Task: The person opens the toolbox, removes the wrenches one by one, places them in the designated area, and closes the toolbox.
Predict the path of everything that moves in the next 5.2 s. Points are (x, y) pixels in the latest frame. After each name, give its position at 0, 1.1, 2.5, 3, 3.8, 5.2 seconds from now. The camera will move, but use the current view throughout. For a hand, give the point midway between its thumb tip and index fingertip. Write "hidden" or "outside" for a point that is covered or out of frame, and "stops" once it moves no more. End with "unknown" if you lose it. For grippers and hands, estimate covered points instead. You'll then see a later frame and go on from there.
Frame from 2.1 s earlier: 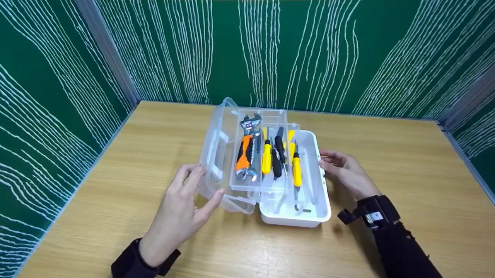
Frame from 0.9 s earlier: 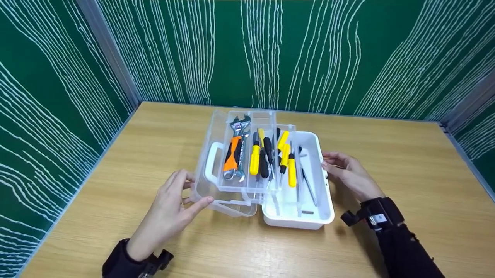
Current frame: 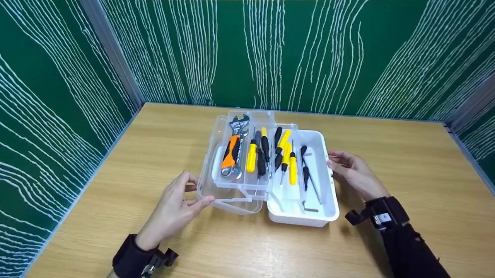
left hand: (218, 189) (221, 194) (221, 198) (219, 193) (206, 181) (230, 144)
right hand: (335, 155) (339, 153) (339, 153) (342, 152) (347, 146) (337, 147)

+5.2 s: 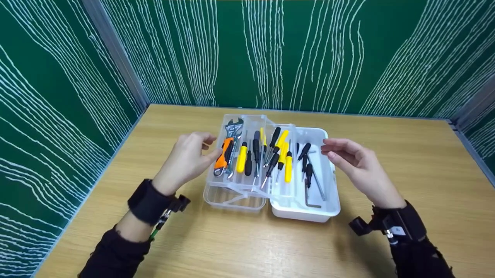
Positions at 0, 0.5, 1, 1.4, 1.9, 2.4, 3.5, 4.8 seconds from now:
left hand: (230, 145) (239, 135) (242, 128) (246, 124) (247, 125) (247, 127) (247, 129) (244, 125)
right hand: (336, 147) (329, 152) (323, 157) (322, 158) (316, 161) (310, 166) stops

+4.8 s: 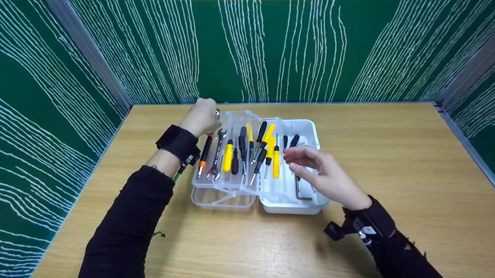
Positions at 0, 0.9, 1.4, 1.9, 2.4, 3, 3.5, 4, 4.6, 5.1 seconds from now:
adjustable wrench with orange and black handle: (207, 144) (206, 139) (212, 130) (225, 127) (243, 131) (262, 143) (264, 148) (266, 150) (269, 147) (279, 142)
left hand: (229, 121) (224, 111) (229, 100) (238, 95) (251, 97) (267, 111) (266, 117) (267, 116) (270, 119) (255, 114)
right hand: (296, 160) (293, 159) (288, 158) (275, 159) (272, 159) (274, 158) (276, 162) (277, 162) (281, 160) (290, 154)

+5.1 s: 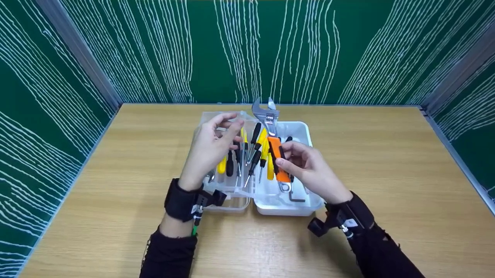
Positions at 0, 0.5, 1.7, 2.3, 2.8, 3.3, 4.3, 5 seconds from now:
adjustable wrench with orange and black handle: (275, 144) (286, 141) (318, 140) (333, 144) (340, 147) (345, 152) (350, 158) (351, 157)
left hand: (251, 117) (239, 118) (226, 122) (224, 123) (219, 122) stops
right hand: (286, 156) (296, 152) (326, 148) (341, 150) (348, 152) (353, 156) (361, 158) (362, 160)

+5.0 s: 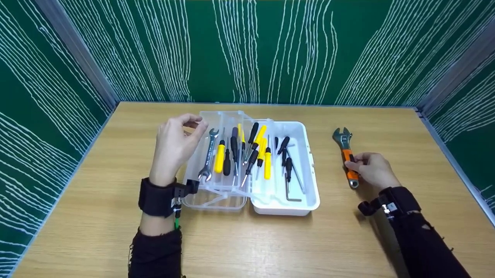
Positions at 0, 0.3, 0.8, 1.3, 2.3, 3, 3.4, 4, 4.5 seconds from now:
left hand: (214, 121) (215, 121) (215, 122) (216, 122) (216, 123) (218, 125) (225, 130) (219, 133) (221, 132)
right hand: (358, 161) (358, 162) (359, 164) (361, 164) (341, 140) (327, 131) (313, 137) (293, 149) (283, 156)

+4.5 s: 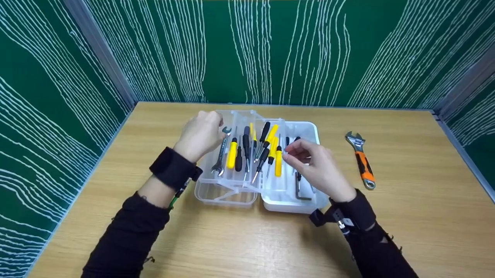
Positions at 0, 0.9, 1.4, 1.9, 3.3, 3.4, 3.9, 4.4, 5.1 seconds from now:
silver open-ended wrench: (222, 151) (222, 151) (222, 150) (220, 149) (217, 150) (216, 150) (214, 149) (214, 143) (224, 131)
left hand: (234, 130) (237, 131) (236, 128) (234, 130) (236, 132) (236, 133) (235, 135) (232, 125) (238, 108)

